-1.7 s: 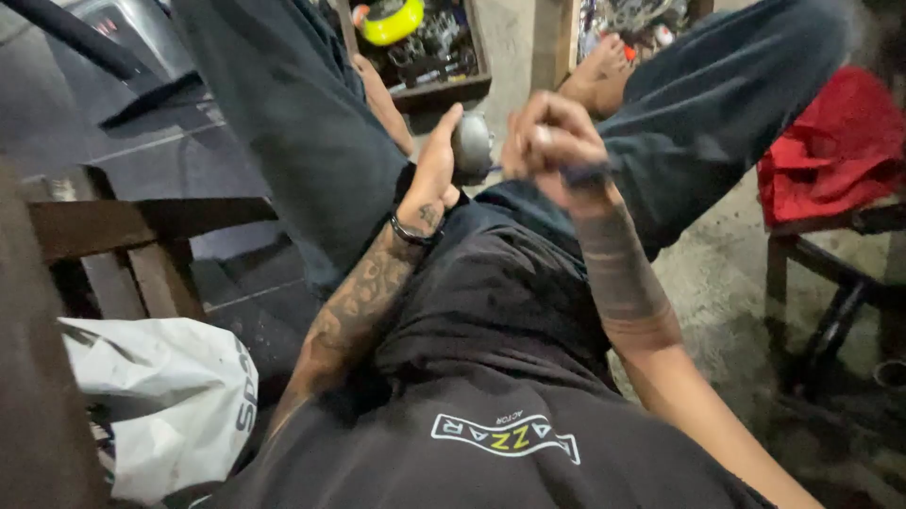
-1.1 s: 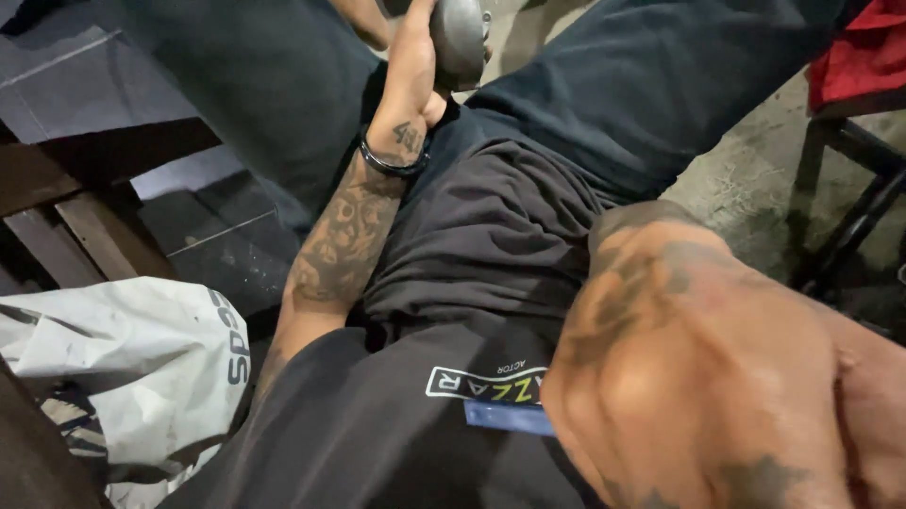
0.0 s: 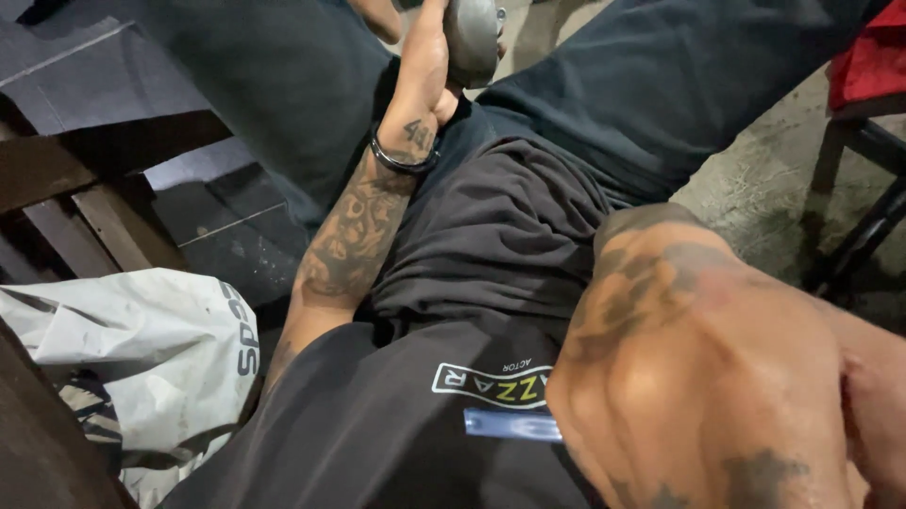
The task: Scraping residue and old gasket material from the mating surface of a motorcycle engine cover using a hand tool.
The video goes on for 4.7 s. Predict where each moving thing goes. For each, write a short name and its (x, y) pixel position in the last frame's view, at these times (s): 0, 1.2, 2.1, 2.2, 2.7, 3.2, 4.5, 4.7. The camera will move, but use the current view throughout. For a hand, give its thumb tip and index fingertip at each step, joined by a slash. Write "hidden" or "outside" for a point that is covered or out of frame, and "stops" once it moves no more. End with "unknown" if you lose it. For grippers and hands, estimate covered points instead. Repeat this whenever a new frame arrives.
gray metal engine part: (474, 38) (467, 54) (467, 59) (470, 58) (466, 61) stops
blue toothbrush: (515, 426) outside (492, 8) (490, 9) (491, 12) (489, 19) (493, 30) (495, 27)
left hand: outside/(486, 4) (435, 7)/(463, 10) (435, 18)/(463, 17) (437, 15)/(465, 11) (434, 17)/(464, 22) (435, 12)/(470, 24) (431, 16)/(465, 27) (430, 15)/(466, 30)
right hand: (750, 282)/(616, 248) outside outside outside outside outside outside outside

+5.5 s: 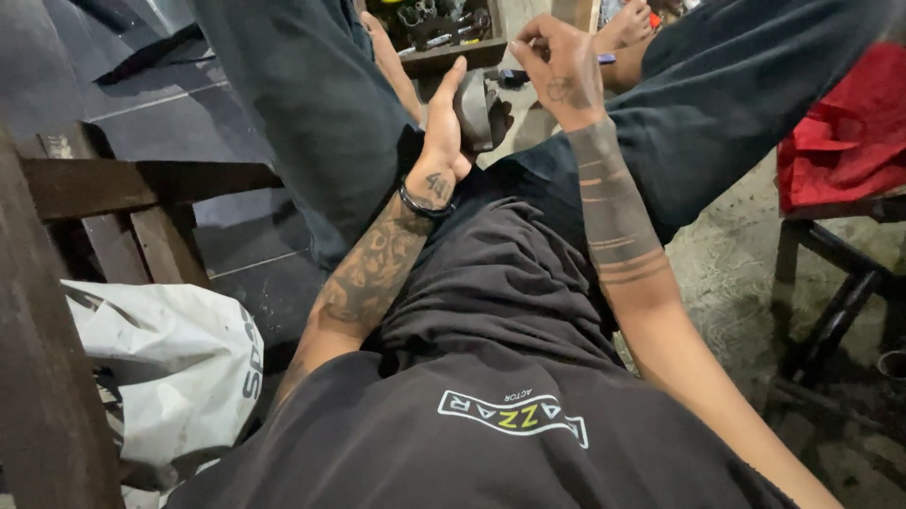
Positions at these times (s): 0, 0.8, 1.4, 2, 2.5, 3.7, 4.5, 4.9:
gray metal engine part: (478, 110) (470, 99) (453, 94) (455, 95) (462, 98) (458, 98) (467, 99) (467, 97)
blue toothbrush: (552, 69) (511, 120) (512, 133) (512, 132) (514, 125) (502, 95) (548, 59) (531, 72)
left hand: (456, 65)/(488, 73) (439, 60)/(468, 65) (429, 59)/(410, 34) (426, 61)/(447, 46) (437, 65)/(372, 19) (424, 62)/(459, 57) (443, 64)/(454, 52) (441, 65)/(373, 16)
right hand: (513, 46)/(521, 42) (489, 86)/(479, 74) (479, 117)/(475, 105) (481, 119)/(475, 97) (485, 102)/(477, 93) (499, 85)/(510, 70) (513, 45)/(530, 48) (504, 79)/(510, 66)

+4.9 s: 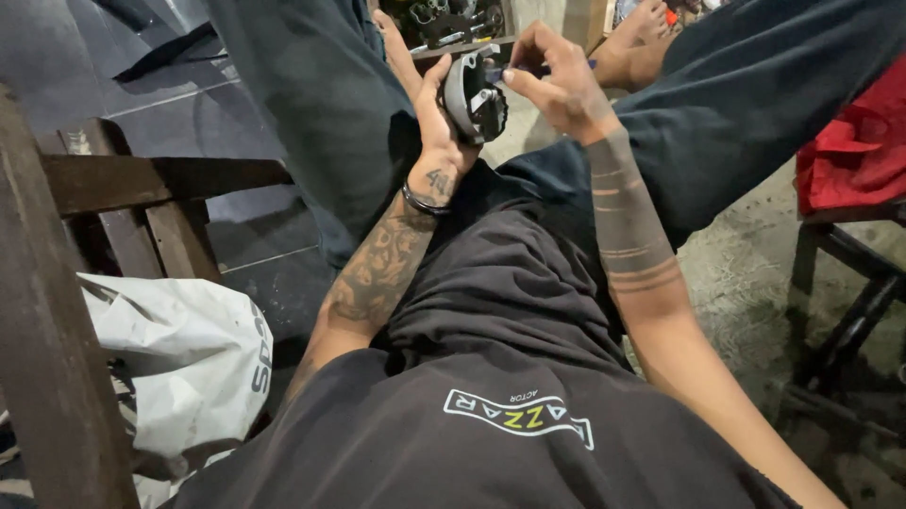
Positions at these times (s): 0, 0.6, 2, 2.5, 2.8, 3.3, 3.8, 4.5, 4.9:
blue toothbrush: (538, 71) (539, 53) (551, 57) (550, 59) (550, 59) (545, 63) (547, 55) (538, 71) (538, 74)
left hand: (448, 64)/(381, 16) (436, 57)/(457, 45) (450, 58)/(480, 55) (451, 55)/(487, 59) (450, 59)/(473, 61) (450, 58)/(387, 19) (479, 74)/(494, 55) (448, 60)/(382, 11) (437, 58)/(386, 18)
right hand: (511, 77)/(518, 64) (530, 52)/(537, 46) (522, 58)/(537, 53) (529, 66)/(536, 60) (521, 60)/(534, 54) (518, 67)/(528, 62) (527, 55)/(533, 51) (516, 75)/(522, 68) (512, 74)/(520, 69)

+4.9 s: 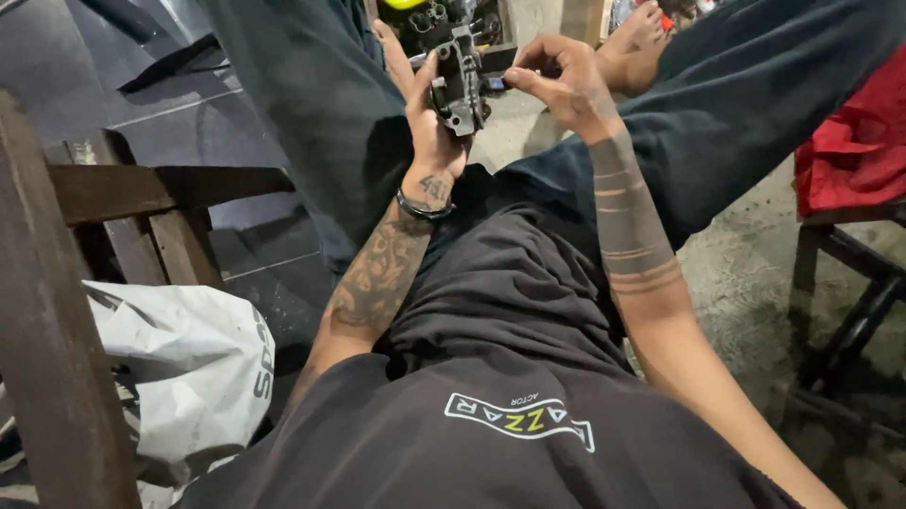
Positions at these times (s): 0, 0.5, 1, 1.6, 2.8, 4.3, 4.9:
blue toothbrush: (535, 76) (531, 79) (542, 68) (526, 84) (516, 89) (528, 90) (536, 79)
left hand: (434, 62)/(384, 23) (459, 77)/(454, 44) (444, 60)/(378, 24) (443, 62)/(383, 22) (417, 65)/(384, 27) (445, 59)/(388, 23) (457, 73)/(382, 24)
right hand: (510, 77)/(517, 72) (508, 78)/(510, 75) (520, 64)/(531, 59) (490, 85)/(504, 79) (474, 101)/(484, 91) (498, 91)/(506, 79) (505, 82)/(513, 75)

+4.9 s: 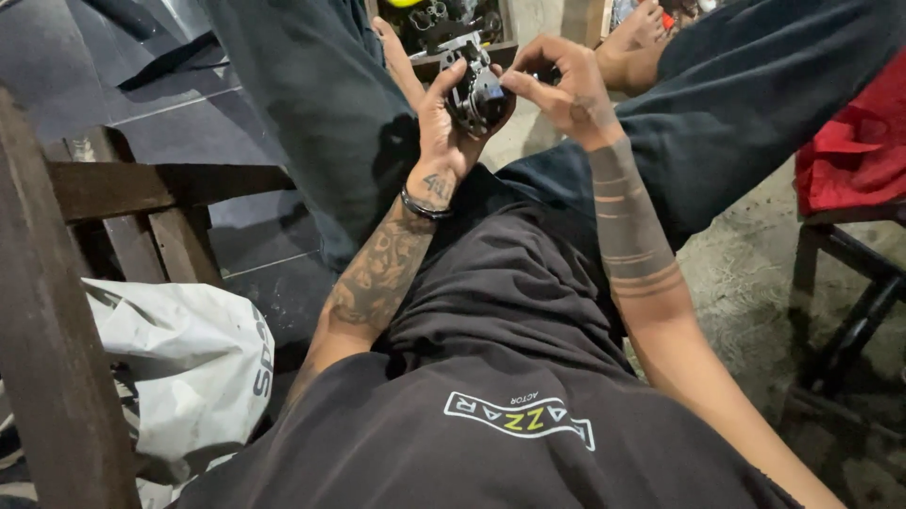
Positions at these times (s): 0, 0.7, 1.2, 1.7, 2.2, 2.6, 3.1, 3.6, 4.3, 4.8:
gray metal engine part: (476, 89) (475, 88) (477, 91) (476, 90) (475, 91) (475, 92) (455, 76) (460, 77) stops
blue toothbrush: (538, 79) (537, 80) (532, 89) (533, 87) (547, 68) (549, 71) (519, 105) (511, 113) stops
left hand: (459, 72)/(384, 24) (462, 74)/(484, 62) (464, 76)/(487, 64) (463, 77)/(481, 65) (463, 77)/(474, 73) (464, 75)/(482, 70) (444, 68)/(457, 60) (445, 72)/(440, 36) (447, 79)/(456, 46) (447, 77)/(465, 50)
right hand: (507, 82)/(515, 75) (507, 80)/(515, 73) (503, 91)/(510, 80) (496, 89)/(508, 80) (514, 65)/(526, 65) (519, 72)/(529, 70) (480, 108)/(490, 70) (453, 133)/(483, 61) (453, 131)/(491, 76) (454, 128)/(494, 78)

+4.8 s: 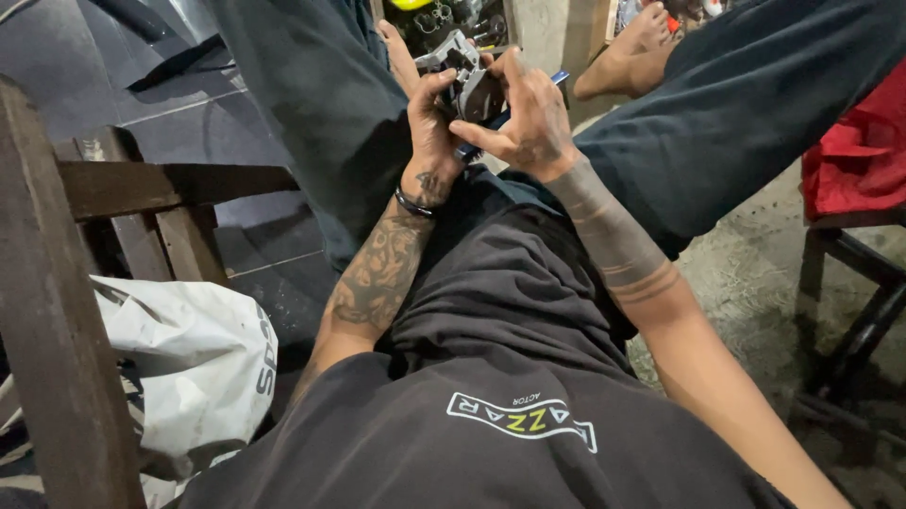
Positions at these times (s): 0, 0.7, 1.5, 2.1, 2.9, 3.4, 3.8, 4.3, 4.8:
left hand: (447, 77)/(465, 50) (448, 77)/(475, 57) (448, 78)/(467, 60) (449, 76)/(471, 61) (443, 75)/(463, 47) (449, 79)/(467, 64) (448, 77)/(476, 61) (449, 76)/(463, 48) (444, 76)/(398, 18)

